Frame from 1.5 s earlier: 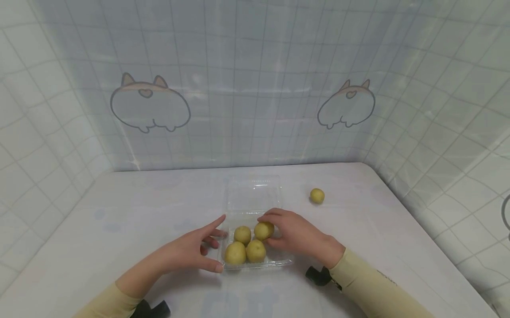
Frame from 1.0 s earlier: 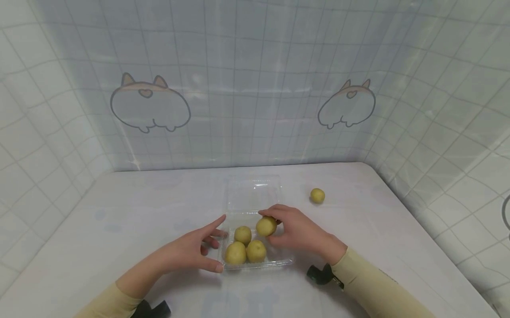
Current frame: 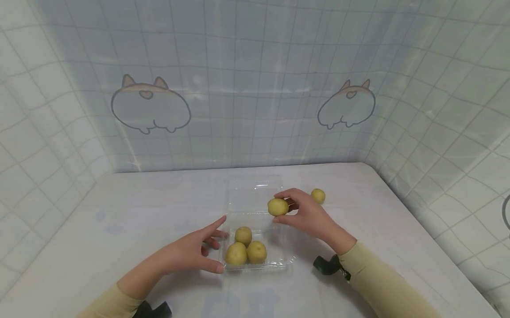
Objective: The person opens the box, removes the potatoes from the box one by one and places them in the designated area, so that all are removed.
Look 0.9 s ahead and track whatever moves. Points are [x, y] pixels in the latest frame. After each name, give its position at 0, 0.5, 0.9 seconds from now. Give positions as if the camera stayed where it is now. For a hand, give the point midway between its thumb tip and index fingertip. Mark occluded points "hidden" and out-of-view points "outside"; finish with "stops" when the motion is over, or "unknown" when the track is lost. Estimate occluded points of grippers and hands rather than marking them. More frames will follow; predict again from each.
small yellow potato: [278, 207] [292, 194] [303, 188]
right hand: [268, 211] [282, 196] [293, 190]

